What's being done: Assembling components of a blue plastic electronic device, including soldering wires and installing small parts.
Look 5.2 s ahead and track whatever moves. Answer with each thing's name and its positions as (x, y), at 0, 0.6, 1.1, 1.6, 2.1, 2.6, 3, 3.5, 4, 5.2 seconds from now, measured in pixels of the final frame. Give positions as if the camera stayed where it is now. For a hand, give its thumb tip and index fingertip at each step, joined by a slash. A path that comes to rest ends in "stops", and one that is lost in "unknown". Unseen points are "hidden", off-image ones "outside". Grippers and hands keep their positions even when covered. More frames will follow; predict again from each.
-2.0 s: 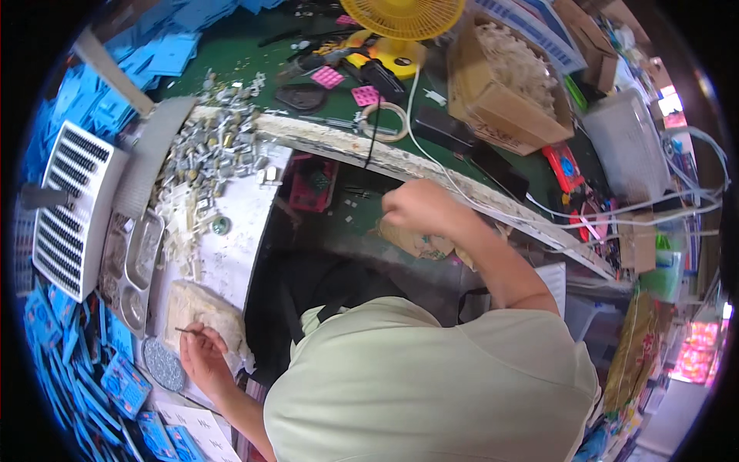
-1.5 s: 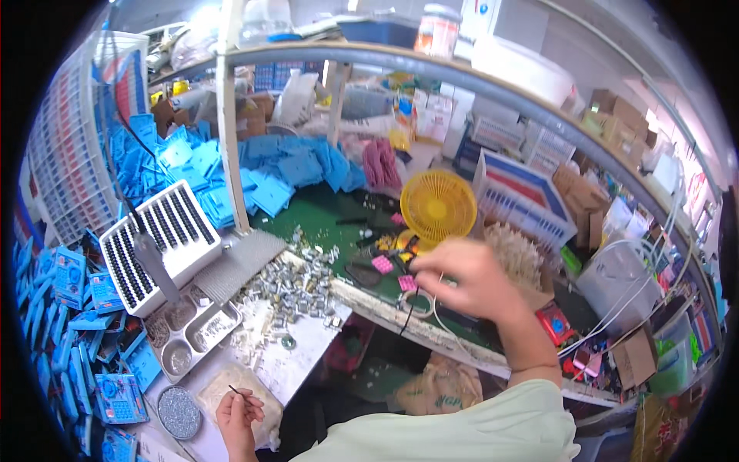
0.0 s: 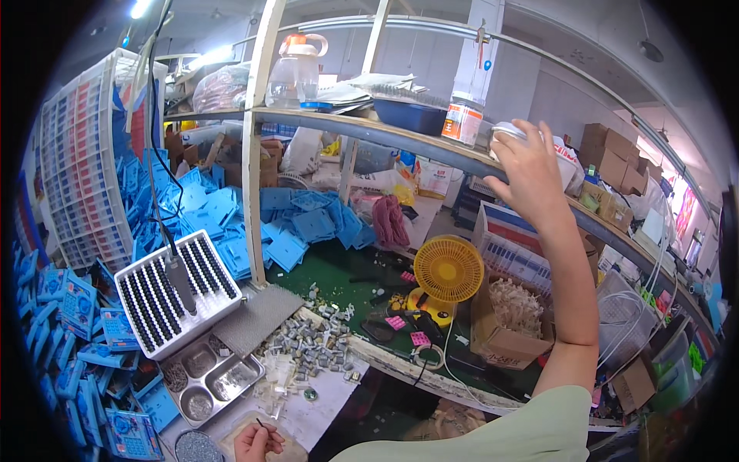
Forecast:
gray electric screwdriver: (180, 283) (180, 283) (180, 283) (188, 252) (194, 375) (183, 411) stops
thin dark screwdriver bit: (261, 425) (266, 434) (237, 444) hidden hidden hidden hidden hidden hidden hidden
thin metal screwdriver bit: hidden (483, 166) (251, 440) (211, 450) (199, 433) (201, 452) (212, 457) (218, 453) (220, 455) (223, 459)
left hand: (265, 428)/(274, 429) (267, 437)/(273, 439) (250, 440)/(258, 441) (216, 457)/(223, 460) (207, 444)/(212, 440) outside/(218, 454) outside outside/(237, 461) outside outside
right hand: (494, 173)/(495, 150) (496, 174)/(498, 168) (245, 428)/(241, 423) (198, 284)/(197, 283) (212, 381)/(189, 384) (218, 440)/(192, 419) (215, 434)/(191, 420) (219, 434)/(191, 422) (222, 433)/(193, 422) (224, 434)/(195, 429)

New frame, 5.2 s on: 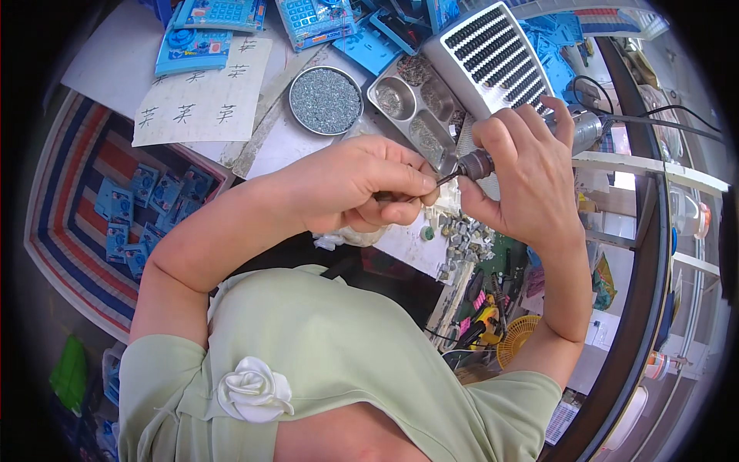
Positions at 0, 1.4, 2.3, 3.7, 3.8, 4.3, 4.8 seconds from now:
left hand: (432, 177)/(428, 202) (443, 172)/(429, 211) (451, 183)/(439, 222) (440, 195)/(432, 209) (441, 193)/(433, 217) (451, 196)/(437, 206) (431, 186)/(423, 200)
right hand: (466, 175)/(484, 139) (464, 181)/(481, 146) (458, 185)/(480, 148) (458, 187)/(480, 144) (457, 187)/(479, 144) (457, 188)/(484, 148) (468, 177)/(475, 144)

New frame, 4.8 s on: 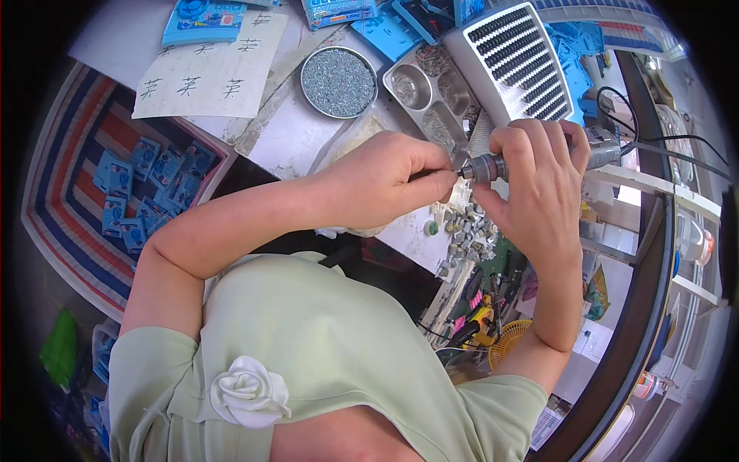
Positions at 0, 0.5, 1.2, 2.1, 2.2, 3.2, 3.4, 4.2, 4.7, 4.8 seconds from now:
gray electric screwdriver: (548, 157) (537, 151) (541, 164) (549, 172) (549, 172) (542, 176) (536, 164) (481, 113) (480, 105) (479, 106)
thin dark screwdriver bit: hidden (376, 140) (437, 159) (454, 131) (456, 131) (447, 140) (528, 208) (638, 367) (624, 447) (613, 439)
thin metal screwdriver bit: (456, 172) (423, 160) (426, 207) (441, 197) (440, 197) (420, 203) hidden hidden hidden hidden
left hand: (446, 183)/(435, 196) (382, 128)/(404, 146) (429, 173)/(432, 179) (414, 208)/(427, 217) (415, 207)/(428, 216) (441, 178)/(454, 182) (445, 195)/(443, 194) (431, 158)/(432, 158) (436, 146)/(433, 150) (436, 147)/(435, 150)
right hand: (485, 178)/(497, 144) (476, 164)/(484, 129) (460, 169)/(475, 166) (488, 157)/(497, 164) (489, 156)/(498, 163) (468, 169)/(484, 169) (467, 169)/(482, 166) (631, 372)/(637, 366) (618, 451)/(620, 447) (611, 446)/(612, 442)

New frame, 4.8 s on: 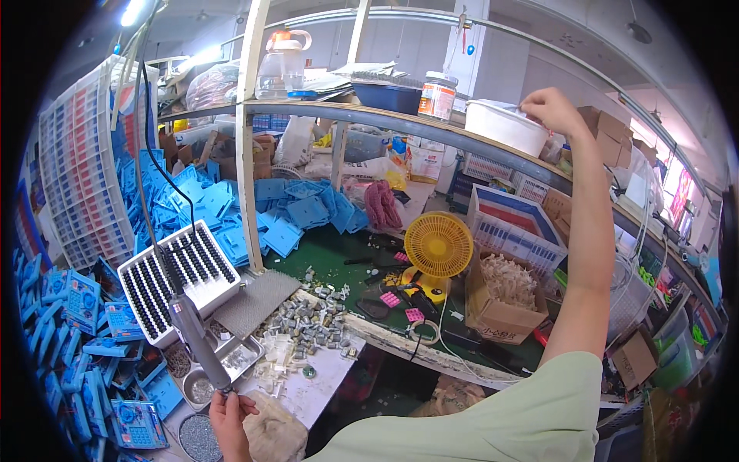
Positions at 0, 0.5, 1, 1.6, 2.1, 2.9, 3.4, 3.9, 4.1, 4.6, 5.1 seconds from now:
gray electric screwdriver: (200, 342) (199, 347) (233, 322) (225, 302) (220, 293) stops
thin metal screwdriver bit: hidden hidden hidden (249, 365) (194, 318) stops
blue plastic keypad panel with wires: (140, 424) (140, 424) (140, 424) (136, 428) (134, 450) (253, 430) stops
left hand: (230, 392)/(233, 391) (232, 399)/(235, 396) (257, 393)/(256, 383) (134, 444)/(137, 451) outside outside/(254, 445) (265, 420)/(259, 417) (257, 420)/(255, 420) (258, 421)/(256, 423) (266, 433)/(260, 433) (297, 449)/(282, 428)
right hand: (524, 108)/(520, 105) (515, 125)/(513, 119) (314, 311)/(295, 290) (214, 348)/(202, 332) (224, 337)/(221, 300) (287, 411)/(272, 404) (277, 416)/(279, 414) (278, 418)/(280, 415) (278, 419)/(280, 416) (288, 421)/(285, 418) (303, 442)/(292, 439)

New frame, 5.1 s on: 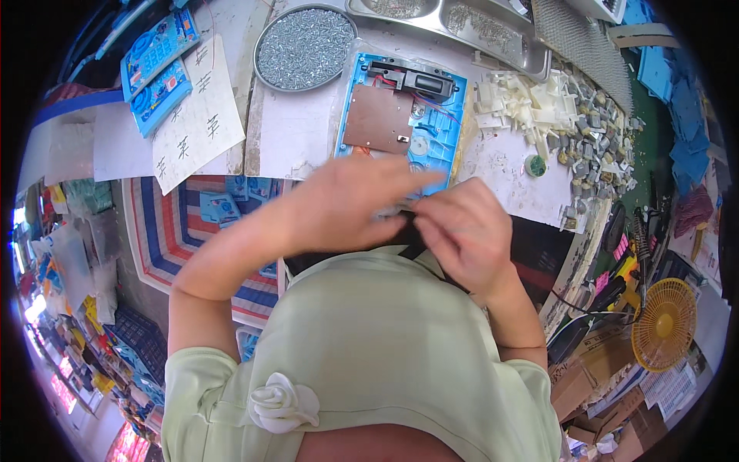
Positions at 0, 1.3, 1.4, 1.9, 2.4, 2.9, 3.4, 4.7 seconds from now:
left hand: (400, 212)/(429, 171) (342, 201)/(345, 188) (341, 202)/(343, 189) (338, 195)/(341, 182) (341, 194)/(347, 180) (340, 198)/(343, 184) (341, 197)/(345, 183) (502, 44)/(506, 38)
right hand: (418, 224)/(417, 210) (610, 20)/(610, 13) unknown

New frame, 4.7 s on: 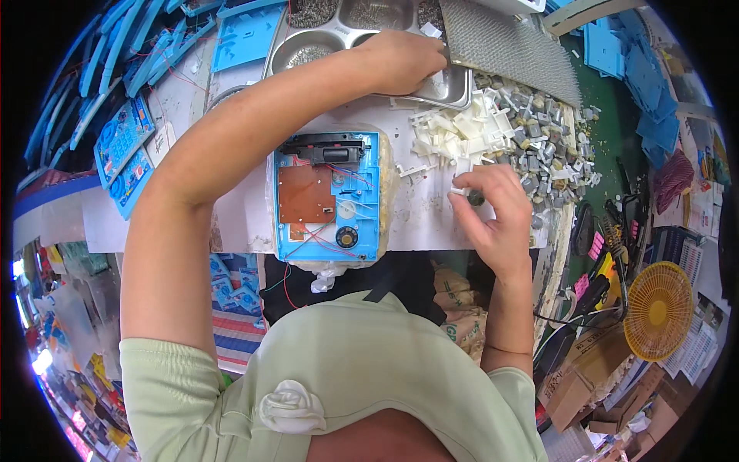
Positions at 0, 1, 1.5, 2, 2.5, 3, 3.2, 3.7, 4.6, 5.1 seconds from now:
small white plastic latch: (460, 191) (426, 66) (437, 72) (425, 88) (413, 106) (433, 86) (398, 162) (364, 246) (450, 236) (372, 215)
tiny metal spring: hidden hidden (417, 48) (403, 51) (409, 83) (378, 76) (372, 148) hidden hidden (339, 192)
left hand: (424, 76)/(428, 69) (405, 69)/(412, 58) (413, 50)/(413, 51) (385, 65)/(389, 57) (405, 96)/(399, 87) (377, 77)/(382, 87) (362, 144)/(376, 150) (348, 233)/(359, 241) (346, 207)/(346, 197) (334, 197)/(330, 189)
right hand: (453, 198)/(464, 186) (416, 74)/(424, 65) (418, 72)/(430, 63) (416, 65)/(431, 60) (410, 84)/(406, 101) (423, 79)/(431, 61) (395, 179)/(395, 145) (373, 257)/(356, 238) (455, 250)/(448, 228) (395, 227)/(386, 213)

